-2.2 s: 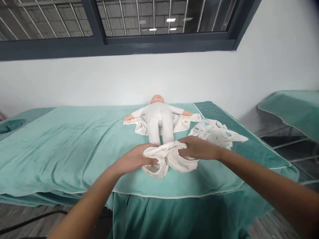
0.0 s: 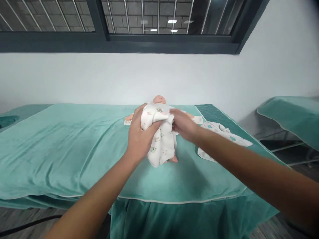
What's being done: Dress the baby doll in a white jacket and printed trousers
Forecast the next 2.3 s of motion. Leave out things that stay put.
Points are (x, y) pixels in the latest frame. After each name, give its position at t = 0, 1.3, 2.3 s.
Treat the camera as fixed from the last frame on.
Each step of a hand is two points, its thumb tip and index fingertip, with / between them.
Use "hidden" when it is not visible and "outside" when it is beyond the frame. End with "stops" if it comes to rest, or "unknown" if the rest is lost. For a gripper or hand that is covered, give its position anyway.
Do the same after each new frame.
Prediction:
baby doll: (160, 104) (137, 114) (109, 117)
white trousers with pastel animal print: (159, 135) (140, 160) (140, 160)
left hand: (161, 122)/(155, 111) (129, 105)/(135, 109) (96, 112)/(94, 114)
right hand: (165, 118)/(165, 119) (136, 95)/(141, 98) (126, 102)/(131, 108)

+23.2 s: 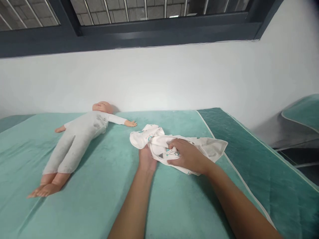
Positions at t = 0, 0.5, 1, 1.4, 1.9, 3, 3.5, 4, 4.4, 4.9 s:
white baby jacket with teal print: (162, 146) (157, 149) (151, 148) (152, 147) hidden (198, 236) (195, 190) (181, 202) (162, 166) (162, 157)
white trousers with teal print: (209, 147) (202, 136) (196, 139) (219, 146) (251, 160) hidden (252, 162) stops
left hand: (152, 135)/(153, 133) (131, 133)/(133, 131) (137, 138)/(130, 129) (136, 143)/(135, 139) unknown
right hand: (170, 160)/(170, 152) (212, 128)/(213, 123) (190, 139)/(191, 132) (215, 145)/(214, 137) (225, 149)/(232, 139) (232, 150)/(209, 141) (262, 144)/(239, 136) (253, 146)/(232, 141) (178, 155)/(171, 146) (169, 143)/(173, 130)

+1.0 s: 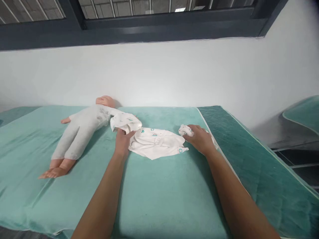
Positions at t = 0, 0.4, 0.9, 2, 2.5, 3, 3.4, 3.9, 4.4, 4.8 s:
white baby jacket with teal print: (150, 141) (151, 140) hidden (179, 197) (182, 169) (173, 184) (159, 156) (160, 149) (161, 145) (162, 144)
white trousers with teal print: (192, 133) (213, 140) (243, 154) hidden (244, 157) stops
left hand: (137, 130)/(131, 122) (136, 135)/(135, 131) unknown
right hand: (187, 133)/(189, 127) (210, 140)/(210, 132) (220, 144)/(228, 134) (207, 129)/(193, 125) (243, 133)/(226, 127) (241, 138)/(224, 134) (174, 147)/(169, 139) (167, 136)/(172, 124) (169, 129)/(173, 122) (168, 128)/(174, 122)

